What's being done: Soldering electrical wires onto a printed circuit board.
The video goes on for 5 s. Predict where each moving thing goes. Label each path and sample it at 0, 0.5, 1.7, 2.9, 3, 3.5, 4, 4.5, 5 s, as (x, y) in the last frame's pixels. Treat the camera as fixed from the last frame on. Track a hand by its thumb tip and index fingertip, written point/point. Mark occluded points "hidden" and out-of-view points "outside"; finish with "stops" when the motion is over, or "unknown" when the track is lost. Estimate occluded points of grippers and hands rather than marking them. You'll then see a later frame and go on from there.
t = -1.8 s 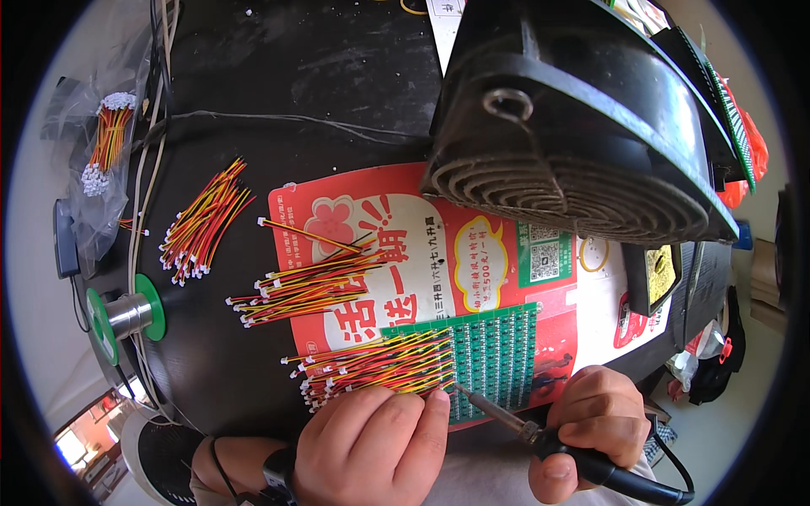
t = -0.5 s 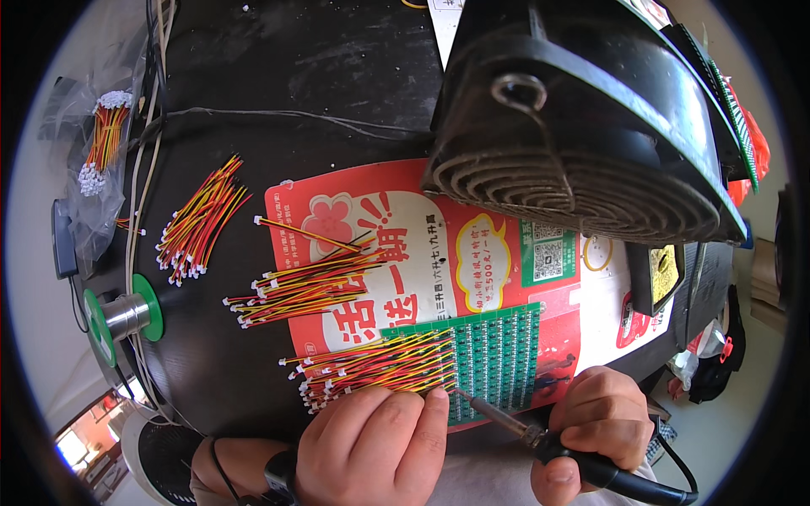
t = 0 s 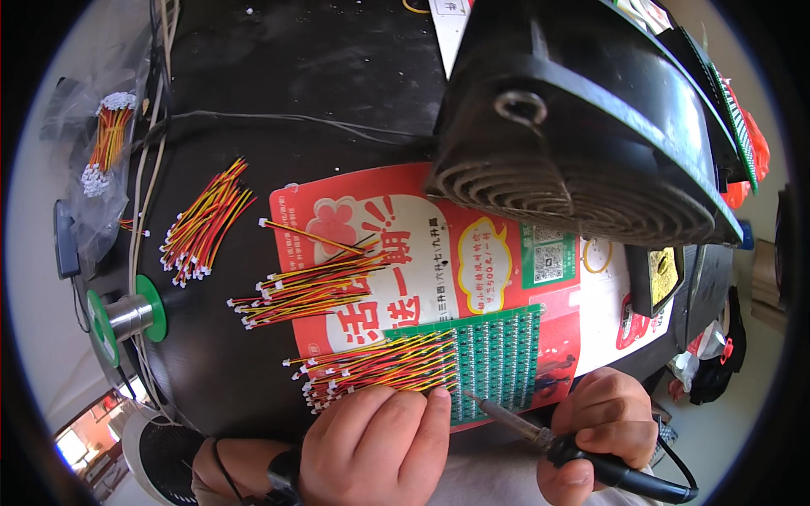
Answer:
black-handled soldering iron: (572, 455) (572, 438) (573, 450) (563, 445) (561, 444) (566, 448) (571, 450) (562, 447) (562, 448)
red-yellow-black wire with white connector: (314, 237) (314, 237) (422, 436) (428, 385) (426, 386) (433, 387) (434, 393) stops
left hand: (429, 408)/(434, 396) (271, 319)/(280, 288) (397, 420)/(420, 425) (430, 410)/(431, 391) (430, 410)/(431, 391) (432, 415)/(435, 391) (438, 409)/(444, 396) stops
right hand: (547, 473)/(586, 439) (566, 460)/(593, 419) (561, 465)/(592, 428) (545, 466)/(580, 425) (545, 465)/(580, 425) (538, 466)/(580, 428) (548, 470)/(591, 430) (540, 466)/(575, 429) (545, 468)/(576, 431)

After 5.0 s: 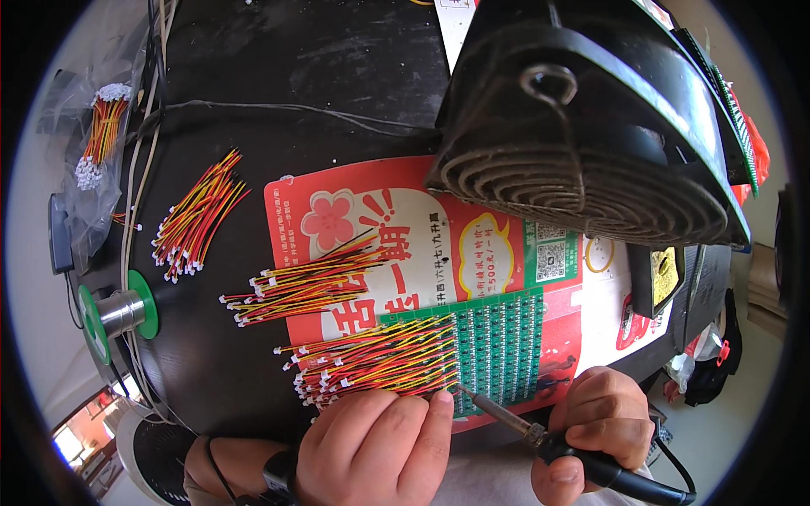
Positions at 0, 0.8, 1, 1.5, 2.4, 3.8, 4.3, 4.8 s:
black-handled soldering iron: (566, 453) (568, 454) (566, 453) (568, 454) (586, 449) (582, 448) (575, 451) (563, 450)
red-yellow-black wire with white connector: hidden hidden hidden hidden hidden (353, 386) (440, 415) (420, 391)
left hand: (439, 409)/(442, 398) (439, 404)/(441, 400) (435, 405)/(440, 398) (450, 416)/(452, 403) (233, 304)/(233, 274) (364, 395)/(360, 387) (429, 424)/(460, 413) (418, 409)/(440, 394)
right hand: (548, 473)/(580, 435) (544, 476)/(584, 435) (540, 474)/(580, 434) (552, 475)/(590, 437) (575, 467)/(601, 430) (565, 455)/(592, 422) (561, 468)/(592, 431) (552, 470)/(587, 433)

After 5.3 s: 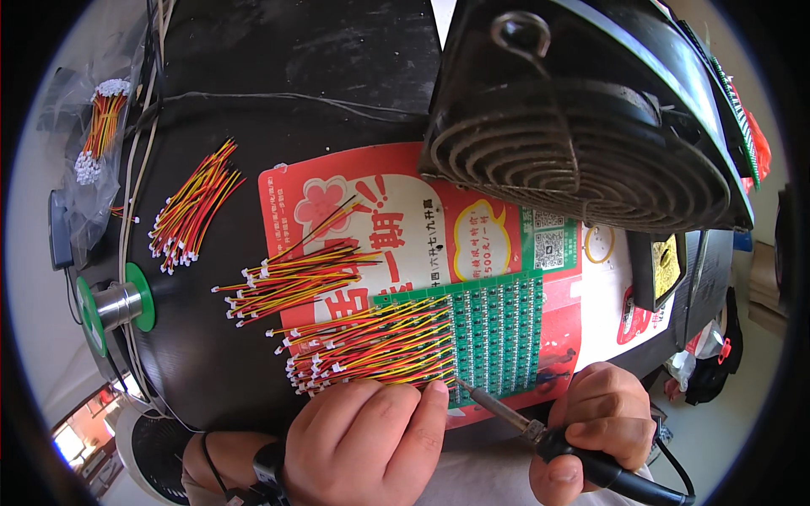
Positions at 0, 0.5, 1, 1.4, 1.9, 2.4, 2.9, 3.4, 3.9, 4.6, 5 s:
black-handled soldering iron: (564, 449) (573, 454) (567, 451) (566, 451) (571, 454) (565, 455) (577, 457) (589, 446) (584, 446) stops
red-yellow-black wire with white connector: hidden hidden hidden hidden hidden hidden hidden hidden hidden (407, 429) (443, 423)
left hand: (420, 403)/(439, 388) (434, 402)/(438, 390) (437, 406)/(440, 402) unknown
right hand: (537, 475)/(580, 433) (555, 475)/(600, 434) (538, 476)/(582, 435) (538, 478)/(585, 435) (555, 476)/(598, 437) (523, 467)/(568, 437) (563, 484)/(601, 440) (583, 464)/(609, 428) (575, 464)/(601, 426) (562, 468)/(593, 432) (562, 461)/(594, 428)

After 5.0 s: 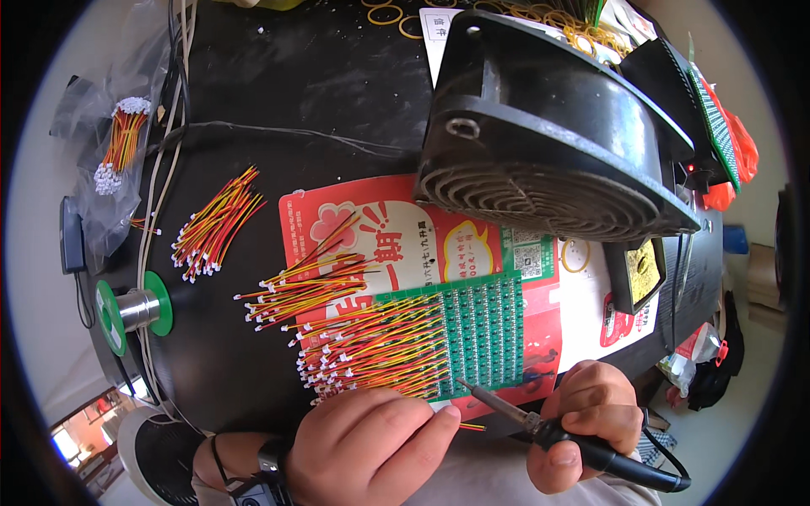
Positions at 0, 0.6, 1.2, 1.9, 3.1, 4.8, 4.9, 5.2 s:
red-yellow-black wire with white connector: (437, 417) (419, 385) (420, 387) (422, 391) (422, 389) hidden hidden hidden
left hand: (433, 419)/(449, 413) (409, 407)/(425, 389) (416, 403)/(431, 388) (427, 407)/(430, 399) (427, 403)/(425, 398) (253, 293)/(258, 266) (257, 292)/(263, 265) (238, 298)/(248, 273)
right hand: (546, 448)/(575, 418) (536, 447)/(565, 417) (534, 451)/(561, 423) (533, 452)/(559, 423) (527, 452)/(552, 423) (568, 462)/(592, 424) (573, 464)/(597, 426) (553, 451)/(581, 419)

